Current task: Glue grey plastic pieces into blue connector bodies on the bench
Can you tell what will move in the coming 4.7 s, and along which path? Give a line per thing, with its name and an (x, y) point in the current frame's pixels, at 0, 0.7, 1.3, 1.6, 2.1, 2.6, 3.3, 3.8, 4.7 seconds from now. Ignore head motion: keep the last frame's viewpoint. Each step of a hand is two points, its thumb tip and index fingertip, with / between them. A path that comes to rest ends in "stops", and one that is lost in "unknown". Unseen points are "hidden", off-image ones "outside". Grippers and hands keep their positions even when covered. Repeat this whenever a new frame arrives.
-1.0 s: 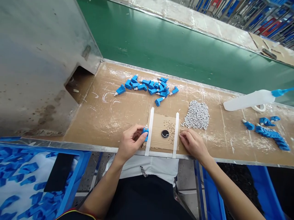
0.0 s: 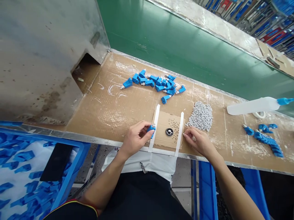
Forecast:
blue connector body with white tip: (152, 130) (153, 129) (154, 130) (154, 129) (154, 130) (155, 134) (154, 134) (155, 136) (236, 142)
small grey plastic piece: (184, 134) (172, 133) (172, 133) (178, 132) (178, 129) (166, 137) (155, 133) hidden hidden
left hand: (153, 130)/(153, 130) (153, 131)/(154, 130) (153, 131)/(154, 130) (153, 131)/(154, 129) (153, 132)/(154, 130) (155, 135)/(154, 131) (154, 133)/(155, 131) (155, 139)/(158, 137) (133, 88)/(133, 85)
right hand: (185, 133)/(185, 138) (173, 133)/(175, 137) (174, 133)/(176, 137) (180, 131)/(182, 135) (178, 127)/(180, 132) (167, 134)/(167, 138) (157, 132)/(156, 136) (158, 139)/(158, 138) (239, 138)/(235, 144)

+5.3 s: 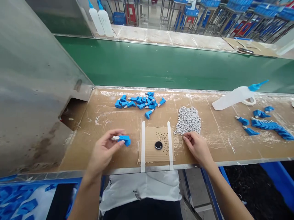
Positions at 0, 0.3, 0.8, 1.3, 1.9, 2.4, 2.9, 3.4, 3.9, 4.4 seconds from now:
blue connector body with white tip: (123, 140) (136, 150) (136, 151) stops
small grey plastic piece: hidden hidden hidden hidden hidden hidden (171, 144) (161, 147) (160, 147) (163, 141)
left hand: (125, 139)/(123, 133) (137, 149)/(138, 146) (135, 151)/(137, 146) (135, 151)/(138, 147) stops
right hand: (183, 136)/(183, 138) (180, 134)/(179, 137) (186, 132)/(185, 135) (185, 134)/(184, 138) (186, 135)/(187, 139) (176, 143)/(178, 148) (172, 144)/(173, 148) (161, 147)/(163, 150) (160, 147)/(162, 151) (162, 140)/(165, 143)

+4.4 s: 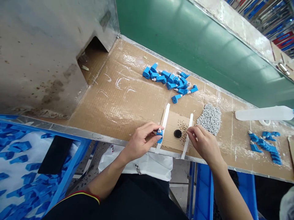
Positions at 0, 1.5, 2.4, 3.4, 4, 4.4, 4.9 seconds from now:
blue connector body with white tip: (160, 135) (160, 136) (165, 141) (257, 147) (253, 148) stops
blue connector body with white tip: (176, 98) (176, 98) (176, 98) (177, 98) (166, 129) (166, 132) (165, 133)
small grey plastic piece: (187, 131) (165, 137) hidden hidden hidden hidden hidden
left hand: (161, 136)/(166, 130) (163, 137)/(165, 134) (173, 149)/(173, 140) (179, 99)/(176, 99) (176, 130)/(169, 126) (172, 133)/(168, 129) (168, 133)/(166, 130)
right hand: (188, 131)/(188, 134) (167, 136)/(166, 139) (170, 147)/(169, 143) (257, 144)/(256, 142) (210, 133)/(207, 134) (197, 136)/(196, 140) (193, 136)/(190, 139)

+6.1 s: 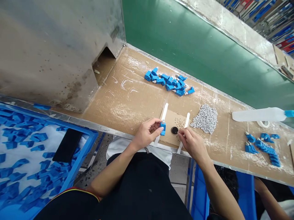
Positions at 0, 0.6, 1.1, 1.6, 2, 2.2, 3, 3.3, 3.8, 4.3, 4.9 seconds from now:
blue connector body with white tip: (163, 128) (164, 128) (164, 128) (165, 131) (165, 130) (163, 131) (171, 128) (195, 133) (246, 147) stops
blue connector body with white tip: (170, 87) (170, 87) (170, 87) (170, 87) (170, 87) (170, 87) (170, 87) (170, 87) (165, 95) (154, 114) (155, 124)
small grey plastic piece: (178, 132) (184, 121) (186, 119) (170, 131) (168, 129) hidden hidden hidden hidden hidden hidden
left hand: (163, 129)/(163, 126) (164, 128)/(163, 126) (165, 128)/(163, 126) (168, 131)/(165, 129) (167, 131)/(166, 129) (165, 131)/(168, 132) (184, 131)/(182, 129) (193, 117)/(190, 108) (166, 98)/(166, 95) (169, 111)/(163, 112) (161, 122)/(162, 119)
right hand: (180, 133)/(180, 136) (184, 119)/(185, 123) (186, 118)/(186, 122) (171, 131)/(169, 134) (169, 130)/(168, 132) (169, 131)/(167, 135) (178, 132)/(177, 135) (207, 137)/(206, 136) (243, 143)/(247, 142) (209, 132)/(206, 135) (208, 136)/(204, 135)

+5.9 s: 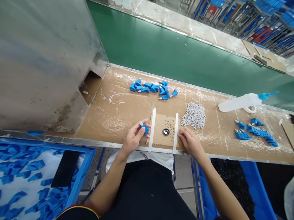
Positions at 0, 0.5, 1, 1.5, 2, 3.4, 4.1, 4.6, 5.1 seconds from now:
blue connector body with white tip: (145, 128) (145, 128) (144, 127) (144, 127) (144, 128) (145, 128) (146, 133) stops
small grey plastic piece: hidden hidden hidden (169, 132) (168, 133) (173, 124) (158, 133) (149, 132) (149, 131)
left hand: (145, 127)/(149, 121) (144, 127)/(148, 120) (143, 126)/(146, 118) (144, 128)/(147, 122) (144, 128)/(148, 123) (145, 128)/(149, 122) (148, 133)/(147, 131) (149, 134)/(146, 132) (150, 134)/(147, 133)
right hand: (179, 134)/(178, 137) (179, 136)/(179, 139) (179, 134)/(180, 138) (170, 131)/(170, 136) (170, 131)/(170, 136) (175, 121)/(177, 125) (159, 130)/(159, 135) (149, 131)/(149, 134) (150, 132)/(150, 135)

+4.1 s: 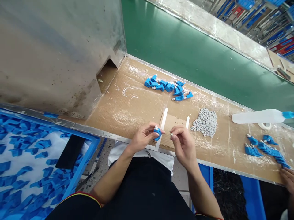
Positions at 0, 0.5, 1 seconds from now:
small grey plastic piece: (171, 136) (161, 132) (161, 132)
right hand: (173, 133)/(172, 137) (162, 132)/(161, 135) (162, 132)/(161, 136)

